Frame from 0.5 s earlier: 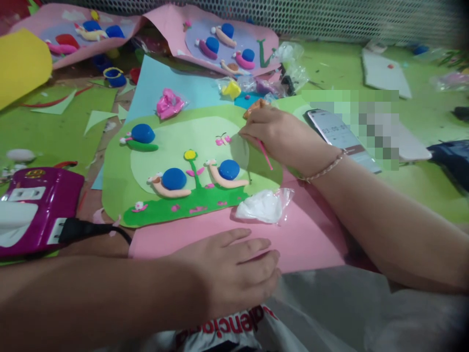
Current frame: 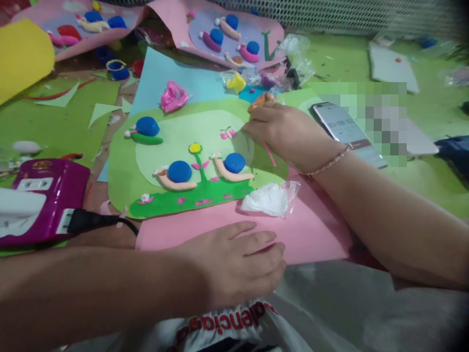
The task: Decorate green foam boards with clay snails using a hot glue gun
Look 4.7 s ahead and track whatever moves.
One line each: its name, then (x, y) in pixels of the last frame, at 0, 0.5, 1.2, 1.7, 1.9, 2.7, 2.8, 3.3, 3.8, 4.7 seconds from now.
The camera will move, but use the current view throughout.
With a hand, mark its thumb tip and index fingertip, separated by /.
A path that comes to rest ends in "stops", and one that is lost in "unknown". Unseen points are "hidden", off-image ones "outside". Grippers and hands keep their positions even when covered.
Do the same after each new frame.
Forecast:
thin pink sculpting tool: (266, 148) (257, 144) (254, 151) (257, 147) (256, 146) (256, 145) (255, 144) (257, 142) (256, 140) (280, 106)
left hand: (256, 278)/(280, 268) (257, 275)/(280, 267) (257, 277)/(280, 269) (258, 276)/(281, 270) (260, 276)/(282, 269) (261, 277)/(282, 270) (260, 276)/(282, 270) (259, 276)/(281, 269) (254, 277)/(280, 269) (267, 260)/(283, 240)
right hand: (253, 124)/(242, 141) (236, 127)/(226, 138) (230, 134)/(226, 138) (235, 127)/(226, 138) (234, 131)/(224, 139) (231, 132)/(226, 139) (230, 132)/(225, 139) (233, 131)/(224, 136) (232, 132)/(226, 138) (277, 100)/(257, 97)

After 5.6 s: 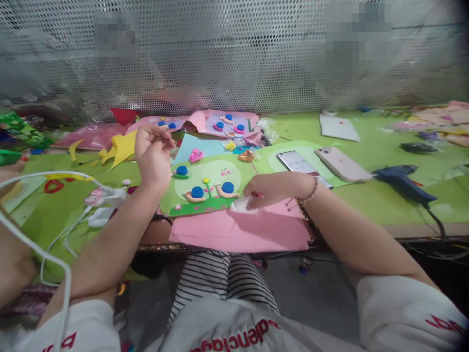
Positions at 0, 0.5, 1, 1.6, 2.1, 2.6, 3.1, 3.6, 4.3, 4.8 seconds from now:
thin pink sculpting tool: (256, 194) hidden hidden hidden hidden (261, 168) (252, 179) (250, 186) (259, 173) (255, 177)
bag of white clay: (241, 205) (241, 173) (241, 173) (240, 176) (209, 141) (205, 145) stops
bag of black clay: (264, 141) (264, 141) (267, 141) (267, 178) (224, 166) (214, 185) (213, 185) (214, 189) (223, 184) (222, 184)
left hand: (163, 131)/(161, 133) (189, 159)/(200, 165) (191, 164)/(201, 170) (193, 168)/(203, 176) (208, 173)/(212, 155) (221, 180)/(220, 182) (223, 181)/(219, 186) (221, 180)/(219, 188) (223, 183)/(221, 182) (224, 184)/(213, 184)
right hand: (251, 207)/(262, 202) (267, 135)/(271, 143) (264, 137)/(269, 137) (246, 177)/(262, 173) (229, 151)/(224, 149) (243, 165)/(236, 167) (235, 178)/(236, 177) (234, 183)/(233, 183) (239, 171)/(241, 183) (232, 182)/(228, 178)

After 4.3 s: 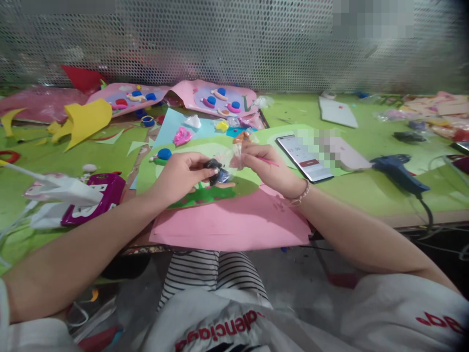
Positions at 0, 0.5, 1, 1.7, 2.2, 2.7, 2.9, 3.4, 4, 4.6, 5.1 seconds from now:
thin pink sculpting tool: (262, 159) (256, 165) (255, 164) (256, 174) (257, 176) (253, 179) (257, 172) (256, 170) (273, 154) (271, 148) (266, 148)
bag of black clay: (216, 172) (215, 172) (214, 171) (215, 174) (218, 175) (219, 177) (218, 175) (219, 176) (211, 169) (219, 181) (224, 199)
left hand: (216, 171)/(214, 169) (218, 172)/(204, 173) (217, 165)/(214, 163) (219, 172)/(219, 174) (221, 172)/(219, 174) (224, 174)/(220, 176) (223, 172)/(218, 173) (224, 173)/(218, 174) (216, 164)/(211, 166) (222, 175)/(219, 178) (226, 193)/(230, 196)
right hand: (237, 156)/(239, 172) (228, 170)/(223, 164) (228, 168)/(223, 163) (228, 172)/(227, 173) (229, 169)/(236, 177) (234, 170)/(235, 178) (232, 165)/(234, 173) (227, 167)/(227, 170) (246, 145)/(247, 153) (243, 143)/(247, 150) (244, 139)/(248, 152)

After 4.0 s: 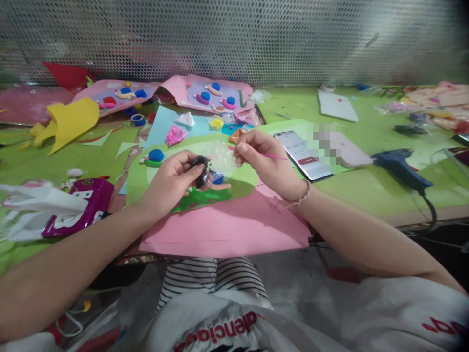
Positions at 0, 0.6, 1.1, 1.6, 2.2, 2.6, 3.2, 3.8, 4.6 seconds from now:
thin pink sculpting tool: (267, 154) (266, 147) (260, 147) (262, 147) (260, 146) (232, 144) (229, 144) (230, 144) (239, 158)
bag of black clay: (203, 171) (212, 183) (218, 203) (229, 221) (238, 243) (236, 240) stops
left hand: (207, 165)/(203, 168) (214, 178)/(212, 181) (219, 196)/(224, 199) (224, 214)/(232, 220) (238, 250)/(238, 245) (230, 241)/(231, 241) (230, 238)/(229, 239) stops
right hand: (238, 145)/(241, 153) (235, 142)/(241, 150) (236, 138)/(243, 152) (231, 143)/(237, 154) (229, 142)/(236, 152) (211, 144)/(216, 151) (211, 146)/(217, 152) (213, 138)/(213, 153) (222, 155)/(210, 156)

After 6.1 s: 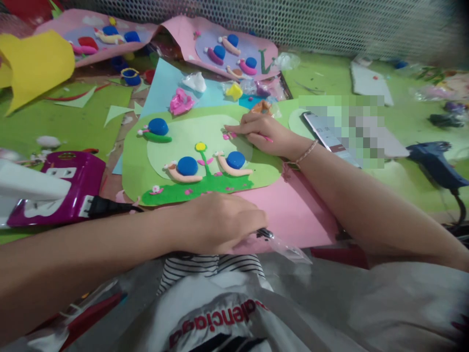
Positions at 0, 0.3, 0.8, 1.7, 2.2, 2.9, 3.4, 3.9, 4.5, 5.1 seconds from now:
thin pink sculpting tool: (263, 137) (262, 136) (262, 136) (262, 137) (262, 137) (263, 137) (264, 136) (328, 110) (297, 130) (292, 143)
bag of black clay: (265, 234) (264, 233) (264, 233) (263, 233) (264, 233) (264, 234) (258, 223) (228, 159) (227, 160) (230, 163)
left hand: (258, 234)/(251, 235) (257, 233)/(251, 235) (256, 234)/(249, 236) (256, 232)/(250, 236) (257, 232)/(251, 235) (260, 234)/(254, 235) (252, 217)/(259, 223) (233, 148)/(235, 141) (240, 152)/(232, 162) (243, 153)/(233, 162)
right hand: (243, 130)/(224, 133) (243, 130)/(224, 133) (244, 130)/(227, 136) (244, 129)/(226, 135) (243, 130)/(225, 133) (243, 130)/(225, 133) (245, 128)/(226, 130) (271, 122)/(270, 132) (250, 140)/(240, 147) (240, 146)/(240, 151)

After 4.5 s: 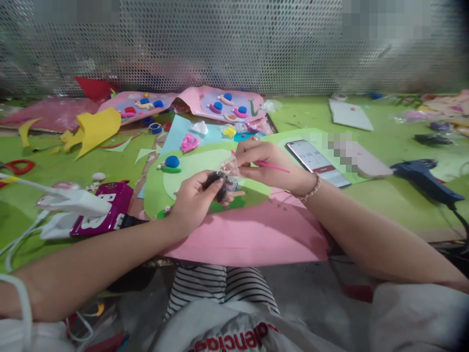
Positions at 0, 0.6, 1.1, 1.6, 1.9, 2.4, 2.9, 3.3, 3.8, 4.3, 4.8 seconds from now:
thin pink sculpting tool: (262, 163) (259, 172) (258, 167) (275, 140) (273, 143) (259, 163) (259, 164) (268, 145) (265, 144) (263, 146) (248, 152)
bag of black clay: (219, 185) (220, 187) (218, 185) (225, 195) (223, 188) (220, 187) (220, 187) (221, 188) (225, 194) (238, 220) (242, 228)
left hand: (228, 179)/(224, 186) (230, 180)/(225, 186) (226, 177)/(223, 181) (232, 189)/(230, 193) (229, 184)/(228, 186) (230, 182)/(227, 185) (227, 181)/(225, 188) (231, 181)/(226, 190) (234, 188)/(231, 195) (240, 213)/(246, 220) (241, 221)/(249, 228)
right hand: (231, 171)/(228, 176) (224, 176)/(227, 178) (231, 165)/(233, 171) (252, 125)/(255, 137) (245, 135)/(250, 142) (230, 169)/(231, 173) (229, 167)/(230, 173) (239, 138)/(249, 149) (242, 130)/(250, 147) (236, 140)/(242, 151) (228, 151)/(235, 158)

